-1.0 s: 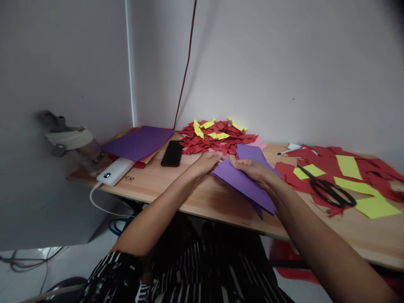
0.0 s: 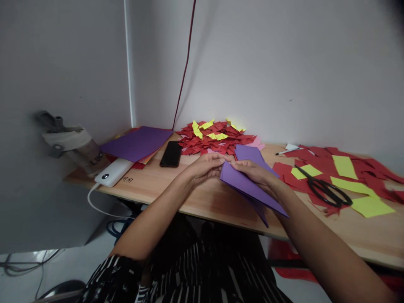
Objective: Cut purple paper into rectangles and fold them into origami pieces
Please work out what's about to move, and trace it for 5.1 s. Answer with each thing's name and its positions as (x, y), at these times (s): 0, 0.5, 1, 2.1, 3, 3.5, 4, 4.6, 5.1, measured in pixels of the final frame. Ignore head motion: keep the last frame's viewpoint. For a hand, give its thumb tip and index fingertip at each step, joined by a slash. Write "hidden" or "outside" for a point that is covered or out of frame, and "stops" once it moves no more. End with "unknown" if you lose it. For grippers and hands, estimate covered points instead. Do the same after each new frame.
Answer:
purple paper sheet: (249, 188) (250, 188) (247, 188) (238, 193) (211, 179) (218, 162) (214, 161) (227, 171) (228, 171)
left hand: (228, 162)/(230, 161) (227, 164)/(229, 162) (225, 167)/(228, 162) (229, 169)/(224, 167) (205, 161)/(204, 161) (193, 147)/(198, 156) (212, 164)/(214, 166) (215, 172)/(218, 167) (224, 186)/(222, 185)
right hand: (229, 164)/(234, 173) (230, 164)/(234, 173) (228, 165)/(232, 174) (225, 166)/(240, 175) (224, 170)/(235, 183) (231, 160)/(239, 175) (232, 159)/(237, 178) (237, 157)/(244, 171) (238, 155)/(244, 170)

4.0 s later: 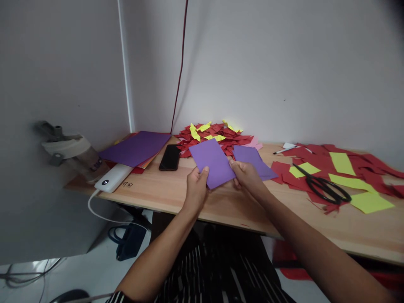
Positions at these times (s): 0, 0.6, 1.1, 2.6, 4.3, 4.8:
purple paper sheet: (212, 163) (225, 173) (226, 173) (218, 180) (196, 170) (196, 171)
left hand: (210, 167)/(212, 168) (213, 174)/(216, 169) (222, 188)/(220, 186) (216, 181)/(212, 166) (188, 168)/(189, 162) (188, 167)/(189, 162)
right hand: (230, 160)/(235, 179) (235, 158)/(242, 172) (235, 157)/(242, 171) (227, 162)/(234, 176) unknown

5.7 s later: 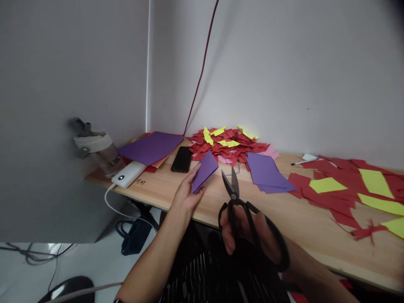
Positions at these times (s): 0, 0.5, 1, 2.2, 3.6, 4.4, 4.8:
purple paper sheet: (205, 171) (205, 171) (206, 171) (206, 171) (207, 173) (211, 177) (210, 177)
black scissors: (245, 221) (235, 217) (234, 214) (236, 208) (250, 215) (251, 218) (249, 219)
left hand: (198, 170)/(200, 163) (198, 170)/(200, 163) (198, 171)/(198, 162) (203, 172)/(199, 162) (204, 176)/(198, 163) (207, 180)/(201, 166) (205, 180)/(199, 165)
right hand: (257, 212)/(224, 228) (240, 205)/(215, 222) (242, 202)/(215, 220) (242, 193)/(215, 210) (248, 205)/(233, 228) (252, 203)/(234, 229) (252, 204)/(231, 229)

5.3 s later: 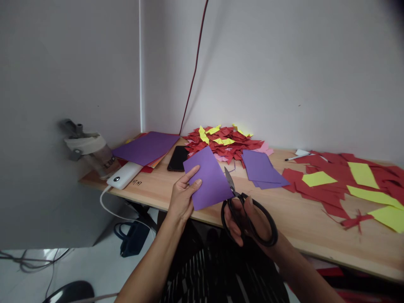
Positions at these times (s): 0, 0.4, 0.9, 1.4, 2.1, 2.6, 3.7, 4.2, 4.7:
purple paper sheet: (208, 178) (208, 177) (213, 179) (215, 178) (211, 177) (209, 178) (209, 186) (215, 190) (217, 193)
black scissors: (243, 210) (244, 211) (244, 208) (246, 204) (245, 208) (255, 210) (261, 212) (257, 208) hidden
left hand: (203, 181)/(197, 167) (202, 182)/(197, 167) (206, 188)/(203, 170) (207, 202)/(206, 168) (202, 184)/(204, 170) (199, 184)/(202, 174) (197, 187)/(200, 181) (203, 191)/(205, 184) (204, 194)/(206, 186)
right hand: (245, 195)/(226, 221) (242, 194)/(230, 222) (249, 191)/(228, 217) (255, 187)/(228, 213) (257, 190)/(222, 217) (260, 190)/(235, 230) (263, 198)/(238, 226) (265, 199)/(242, 227) unknown

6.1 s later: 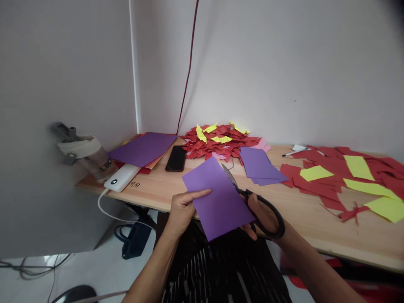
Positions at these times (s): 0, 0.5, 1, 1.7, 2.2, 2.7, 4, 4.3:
purple paper sheet: (218, 199) (218, 198) (220, 200) (221, 202) (221, 202) (221, 203) (222, 193) (238, 164)
black scissors: hidden hidden (250, 202) (250, 202) (250, 200) hidden hidden (321, 154)
left hand: (204, 198)/(207, 191) (205, 199)/(208, 192) (206, 200)/(209, 194) (207, 201)/(211, 196) (207, 202)/(211, 196) (207, 203)/(212, 197) (209, 191)/(213, 185) (227, 168)/(235, 158)

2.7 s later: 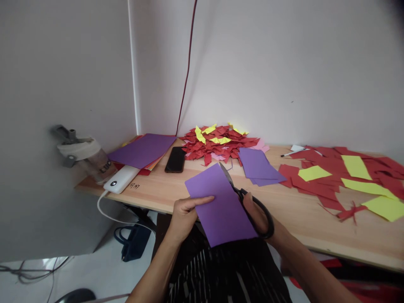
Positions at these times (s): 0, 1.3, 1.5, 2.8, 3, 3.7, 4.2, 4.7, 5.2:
purple paper sheet: (220, 204) (221, 193) (236, 165) (257, 158) (257, 158) (256, 158) (258, 158) (265, 165) (270, 164)
black scissors: hidden hidden (318, 154) (335, 167) stops
left hand: (206, 204)/(211, 198) (208, 192)/(212, 186) (225, 168)/(234, 159) (248, 160)/(255, 152) (247, 161)/(256, 152) (250, 162)/(256, 154) (248, 158)/(249, 143) (245, 160)/(246, 147) (236, 148)/(242, 139)

